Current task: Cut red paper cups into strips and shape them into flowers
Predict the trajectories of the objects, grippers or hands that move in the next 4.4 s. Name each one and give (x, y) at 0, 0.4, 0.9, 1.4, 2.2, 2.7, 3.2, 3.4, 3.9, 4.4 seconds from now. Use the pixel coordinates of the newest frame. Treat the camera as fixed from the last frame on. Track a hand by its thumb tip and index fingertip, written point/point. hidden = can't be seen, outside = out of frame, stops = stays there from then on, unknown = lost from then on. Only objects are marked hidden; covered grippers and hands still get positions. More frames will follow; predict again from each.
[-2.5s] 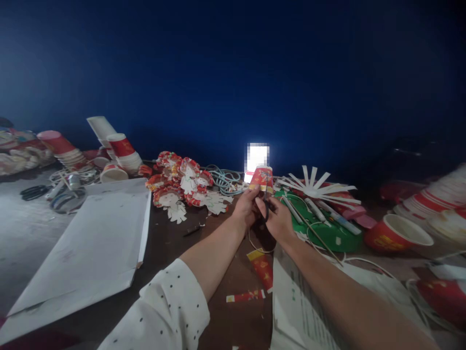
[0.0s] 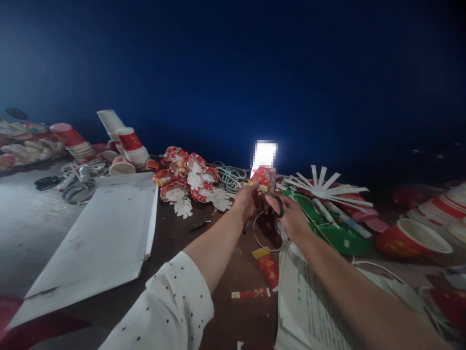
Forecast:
red paper cup: (263, 180) (257, 174) (261, 176) (262, 177) (271, 179) (274, 180) (273, 181) (268, 179) (266, 180) (260, 176)
left hand: (258, 182)/(256, 184) (257, 178)/(256, 180) (261, 180)/(260, 185) (262, 180)/(259, 185) (270, 182)/(266, 191) (269, 183)/(271, 191) (268, 181)/(266, 194) (265, 180)/(260, 190) (266, 181)/(260, 187) (260, 180)/(259, 183)
right hand: (266, 195)/(268, 202) (256, 207)/(256, 203) (259, 206)/(257, 201) (260, 205)/(259, 205) (265, 197)/(263, 199) (267, 195)/(265, 199) (269, 194)/(269, 203) (270, 194)/(269, 203) (271, 193)/(272, 202) (261, 201)/(262, 201)

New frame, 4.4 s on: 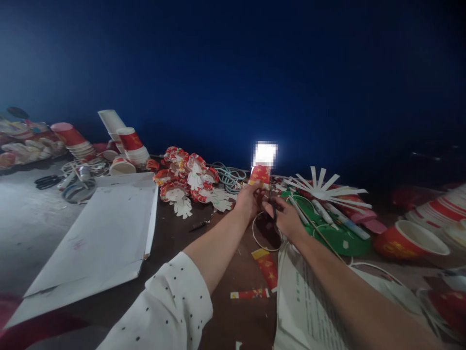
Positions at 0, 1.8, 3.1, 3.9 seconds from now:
left hand: (260, 181)/(259, 184) (265, 181)/(254, 172) (261, 180)/(256, 177) (255, 174)/(252, 174)

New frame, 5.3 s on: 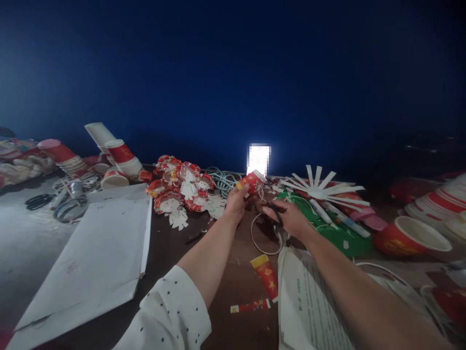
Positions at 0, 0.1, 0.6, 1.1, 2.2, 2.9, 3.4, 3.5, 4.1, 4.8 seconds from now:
red paper cup: (251, 184) (251, 185) (254, 186) (256, 189) stops
black-handled scissors: (272, 207) (276, 208) (280, 207) (286, 203) (284, 203) (279, 206) stops
left hand: (251, 183)/(250, 183) (250, 183)/(249, 183) (252, 186)/(252, 185) (257, 187)/(257, 187) (257, 186)/(253, 187) (255, 185)/(255, 186) (258, 184)/(256, 186) (258, 185)/(256, 186) (258, 187)/(258, 188) (255, 185)/(256, 183)
right hand: (261, 210)/(261, 210) (265, 207)/(265, 210) (268, 204)/(265, 206) (279, 208)/(286, 216) (276, 205)/(282, 213) (272, 212)/(271, 210) (271, 208)/(274, 212) (271, 208)/(274, 213) (271, 208)/(272, 210) (269, 211)/(269, 210)

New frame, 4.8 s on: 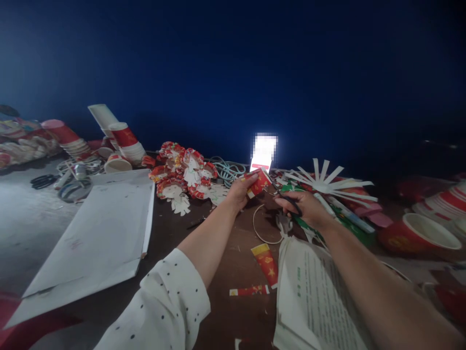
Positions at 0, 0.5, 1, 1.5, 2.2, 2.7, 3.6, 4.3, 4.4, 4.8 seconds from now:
red paper cup: (258, 182) (259, 182) (259, 182) (259, 183) (258, 184) (259, 184) (252, 182) (268, 188) (268, 189) (270, 192)
left hand: (260, 174)/(261, 172) (262, 175)/(262, 174) (264, 174)/(261, 175) (265, 175)/(261, 176) (263, 176)/(260, 177) (264, 178)/(261, 177) (258, 172)/(254, 173) (273, 181)/(272, 178) (274, 182)/(274, 179) (278, 186)/(276, 183)
right hand: (273, 201)/(273, 201) (274, 199)/(277, 204) (273, 200)/(272, 201) (275, 200)/(277, 203) (276, 202)/(278, 204) (275, 201)/(276, 202) (294, 210)/(290, 198) (283, 193)/(282, 183) (284, 193)/(283, 182) (287, 191)/(284, 185)

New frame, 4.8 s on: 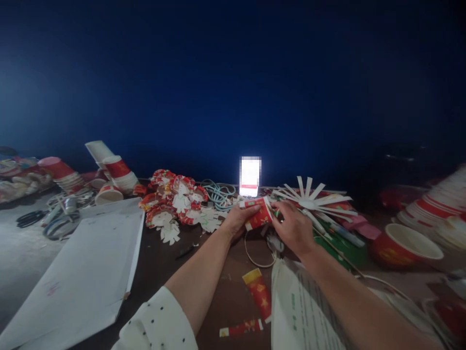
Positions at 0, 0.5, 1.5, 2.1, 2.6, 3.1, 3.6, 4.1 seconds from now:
red paper cup: (258, 213) (269, 215) (280, 189) (270, 200) (257, 195) (252, 196) (258, 198) (258, 195)
white paper cup rim ring: (261, 246) (261, 246) (261, 246) (261, 246) (261, 246) (268, 236) (296, 230) hidden
left hand: (263, 207)/(262, 204) (273, 210)/(271, 207) (258, 208)/(258, 204) (262, 206)/(257, 218) (247, 199)/(246, 206) (243, 199)/(241, 204) (245, 204)/(247, 207) (246, 203)/(245, 205)
right hand: (274, 211)/(270, 205) (284, 207)/(280, 205) (278, 202)/(281, 201) (266, 205)/(268, 212) (261, 210)/(261, 213) (259, 233)/(257, 229) (284, 217)/(280, 214) (265, 219)/(260, 214)

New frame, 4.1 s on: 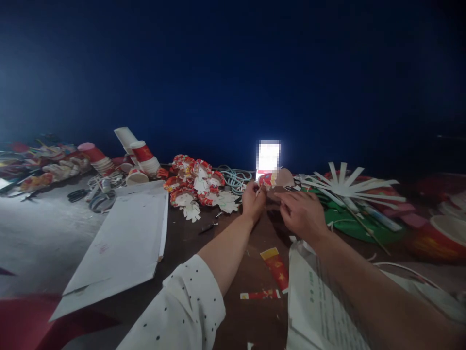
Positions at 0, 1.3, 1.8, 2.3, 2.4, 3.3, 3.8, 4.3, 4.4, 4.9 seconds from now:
red paper cup: (277, 180) hidden (280, 187) (290, 187) (292, 184) (285, 183) (282, 184) (287, 188) (289, 189) (305, 203)
right hand: (284, 202)/(278, 198) (253, 213)/(250, 196) (261, 203)/(261, 193) unknown

